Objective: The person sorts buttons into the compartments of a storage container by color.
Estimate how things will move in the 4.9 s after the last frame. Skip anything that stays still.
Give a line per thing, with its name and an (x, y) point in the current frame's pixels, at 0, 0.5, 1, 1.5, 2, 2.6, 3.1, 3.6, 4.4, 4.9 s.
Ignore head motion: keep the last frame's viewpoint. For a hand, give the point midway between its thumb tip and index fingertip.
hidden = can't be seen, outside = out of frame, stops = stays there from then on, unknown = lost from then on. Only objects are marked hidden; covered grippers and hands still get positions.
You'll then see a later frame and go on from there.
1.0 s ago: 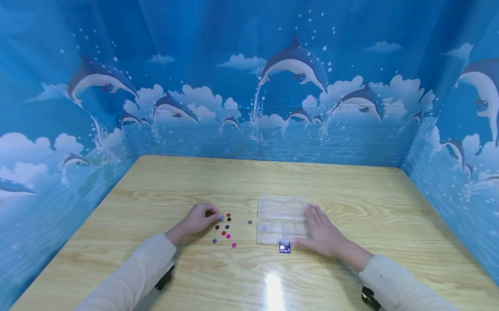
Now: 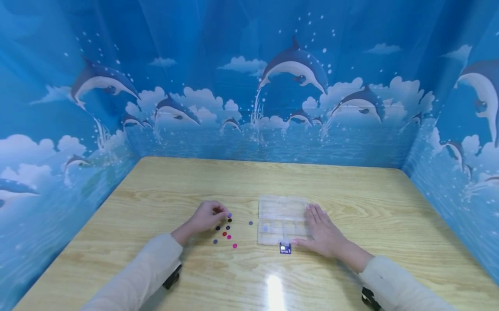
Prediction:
light blue button: (229, 216) (235, 215) (241, 214) (245, 214) (251, 215) (260, 218) (264, 219) (266, 220) (266, 228) (266, 228)
left hand: (228, 215) (234, 215) (239, 214) (244, 214) (249, 215) (256, 218) (261, 219) (264, 220) (263, 219) (256, 214)

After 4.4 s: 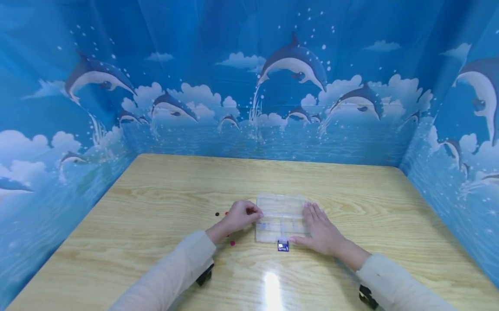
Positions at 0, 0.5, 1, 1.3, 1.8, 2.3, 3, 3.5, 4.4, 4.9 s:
gray button: (248, 220) (248, 220) (248, 220) (248, 220) (248, 220) (249, 221) (249, 220) (249, 218) (252, 210) (255, 209)
left hand: (261, 216) (254, 212) (251, 211) (250, 214) (250, 218) (250, 221) (249, 222) (249, 220) (250, 212) (253, 211)

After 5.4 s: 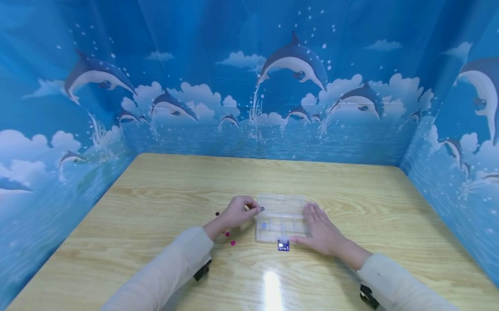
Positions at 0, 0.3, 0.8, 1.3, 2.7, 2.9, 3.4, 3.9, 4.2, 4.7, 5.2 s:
gray button: (262, 208) (264, 209) (268, 211) (271, 213) (277, 224) stops
left hand: (260, 211) (263, 212) (267, 214) (269, 216) (266, 215) (262, 214) (255, 213) (250, 210) (245, 206) (238, 204) (230, 201)

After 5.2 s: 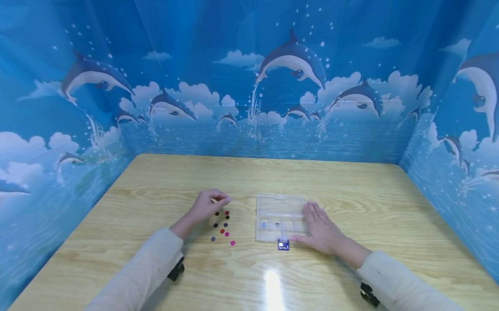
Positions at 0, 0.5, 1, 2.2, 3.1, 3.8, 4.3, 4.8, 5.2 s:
left hand: (230, 201) (226, 208) (225, 215) (216, 229) (214, 238) (213, 238) (212, 238) (211, 232) (211, 229)

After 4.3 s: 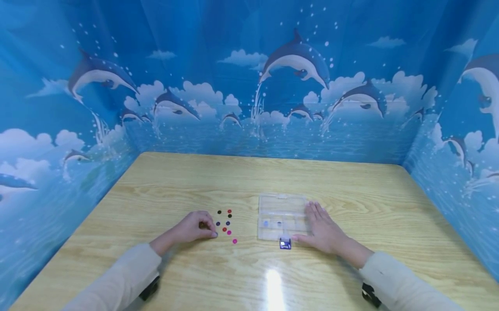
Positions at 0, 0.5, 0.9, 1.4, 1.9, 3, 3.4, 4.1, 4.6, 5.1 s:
gray button: (215, 235) (216, 231) (216, 228) (218, 226) (220, 223) (233, 219) (238, 218) (250, 217) (258, 214) (267, 213)
left hand: (214, 236) (213, 230) (214, 227) (215, 225) (217, 222) (230, 219) (235, 218) (247, 216) (256, 215) (264, 213)

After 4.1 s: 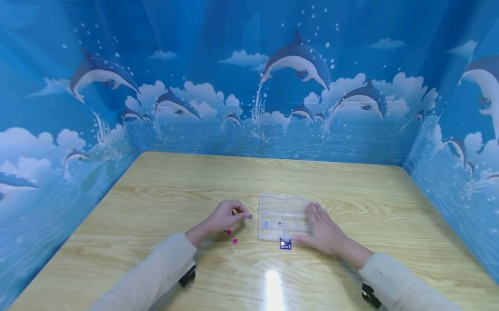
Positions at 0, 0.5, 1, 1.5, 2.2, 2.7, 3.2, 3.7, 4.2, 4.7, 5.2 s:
gray button: (250, 217) (258, 214) (267, 213) (274, 215) (275, 223) stops
left hand: (247, 216) (256, 215) (265, 214) (271, 216) (274, 217) (270, 213) (263, 211) (257, 211) (252, 218) (249, 224) (245, 231)

